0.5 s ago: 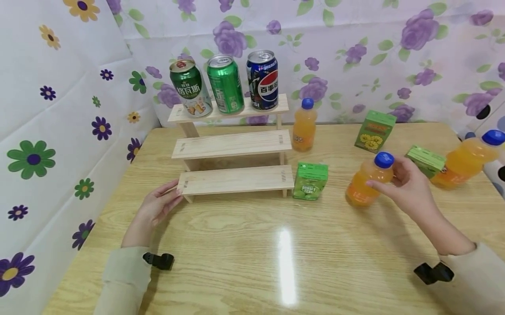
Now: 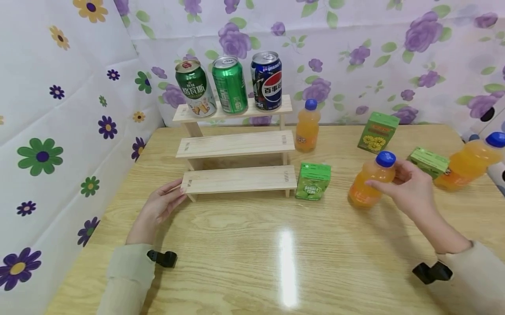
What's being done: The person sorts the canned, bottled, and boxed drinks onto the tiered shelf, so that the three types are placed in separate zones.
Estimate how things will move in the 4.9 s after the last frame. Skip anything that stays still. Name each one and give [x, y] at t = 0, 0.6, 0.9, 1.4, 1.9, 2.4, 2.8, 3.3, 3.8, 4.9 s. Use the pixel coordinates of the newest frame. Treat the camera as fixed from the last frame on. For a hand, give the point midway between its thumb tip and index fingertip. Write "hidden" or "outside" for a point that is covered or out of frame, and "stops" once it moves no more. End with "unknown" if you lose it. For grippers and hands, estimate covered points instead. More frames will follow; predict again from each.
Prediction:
orange soda bottle with blue cap: [371, 181] [381, 155] [372, 142] [331, 121] [273, 109] [218, 115] [203, 119] [200, 124] [194, 127] [193, 124]
right hand: [369, 171] [377, 146] [370, 133] [327, 109] [264, 95] [209, 98] [194, 105] [193, 109] [187, 112] [190, 108]

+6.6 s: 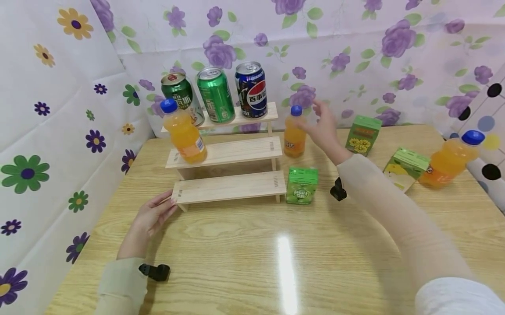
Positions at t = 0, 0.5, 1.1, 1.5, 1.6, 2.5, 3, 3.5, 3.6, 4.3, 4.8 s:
orange soda bottle with blue cap: [295, 133] [295, 132] [295, 134] [300, 141] [301, 143] [315, 139] [304, 117] [267, 110] [259, 110] [221, 124] [219, 128]
right hand: [299, 111] [294, 122] [290, 124] [294, 130] [296, 132] [310, 127] [299, 102] [261, 97] [254, 96] [215, 111] [213, 115]

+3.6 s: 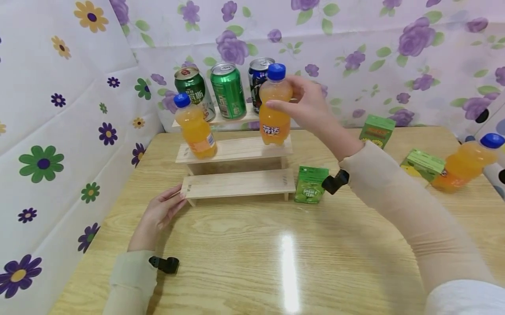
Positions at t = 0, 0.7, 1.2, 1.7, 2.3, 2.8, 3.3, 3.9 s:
orange soda bottle with blue cap: [275, 107] [235, 120] [232, 125] stops
right hand: [267, 93] [228, 107] [225, 111] [222, 111] [232, 108] [270, 111] [320, 118] [387, 125]

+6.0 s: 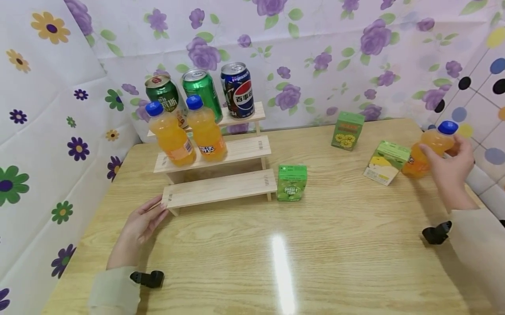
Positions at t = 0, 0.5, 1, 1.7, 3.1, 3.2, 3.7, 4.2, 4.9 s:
orange soda bottle with blue cap: [428, 150] [425, 154] [431, 129] [422, 100] [294, 101] [285, 104] [263, 113] [246, 123] [244, 123]
right hand: [430, 138] [428, 140] [433, 117] [429, 85] [289, 89] [280, 92] [259, 102] [242, 111] [240, 112]

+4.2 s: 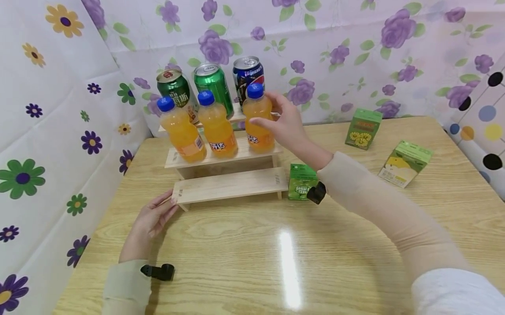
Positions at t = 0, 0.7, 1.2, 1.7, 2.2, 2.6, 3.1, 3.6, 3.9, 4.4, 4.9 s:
bright green drink carton: [301, 183] [301, 183] [301, 183] [301, 183] [303, 182] [304, 183] [304, 190] [300, 203] [288, 206] [254, 196] [214, 181]
right hand: [254, 107] [252, 109] [271, 120] [295, 145] [301, 171] [305, 175] [305, 183] [300, 194] [289, 197] [256, 187] [220, 170]

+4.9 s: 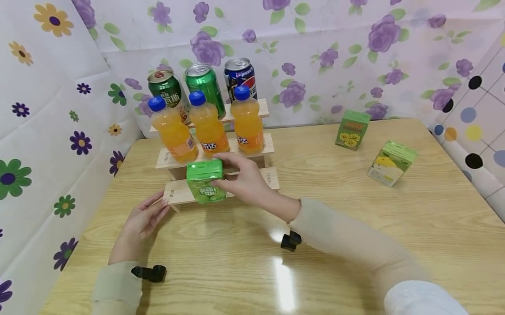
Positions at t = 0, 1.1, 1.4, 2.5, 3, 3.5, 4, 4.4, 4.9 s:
bright green drink carton: [206, 181] [186, 179] stops
right hand: [211, 170] [189, 168] [186, 167] [231, 168] [284, 141] [329, 115] [349, 113] [352, 117] [351, 123]

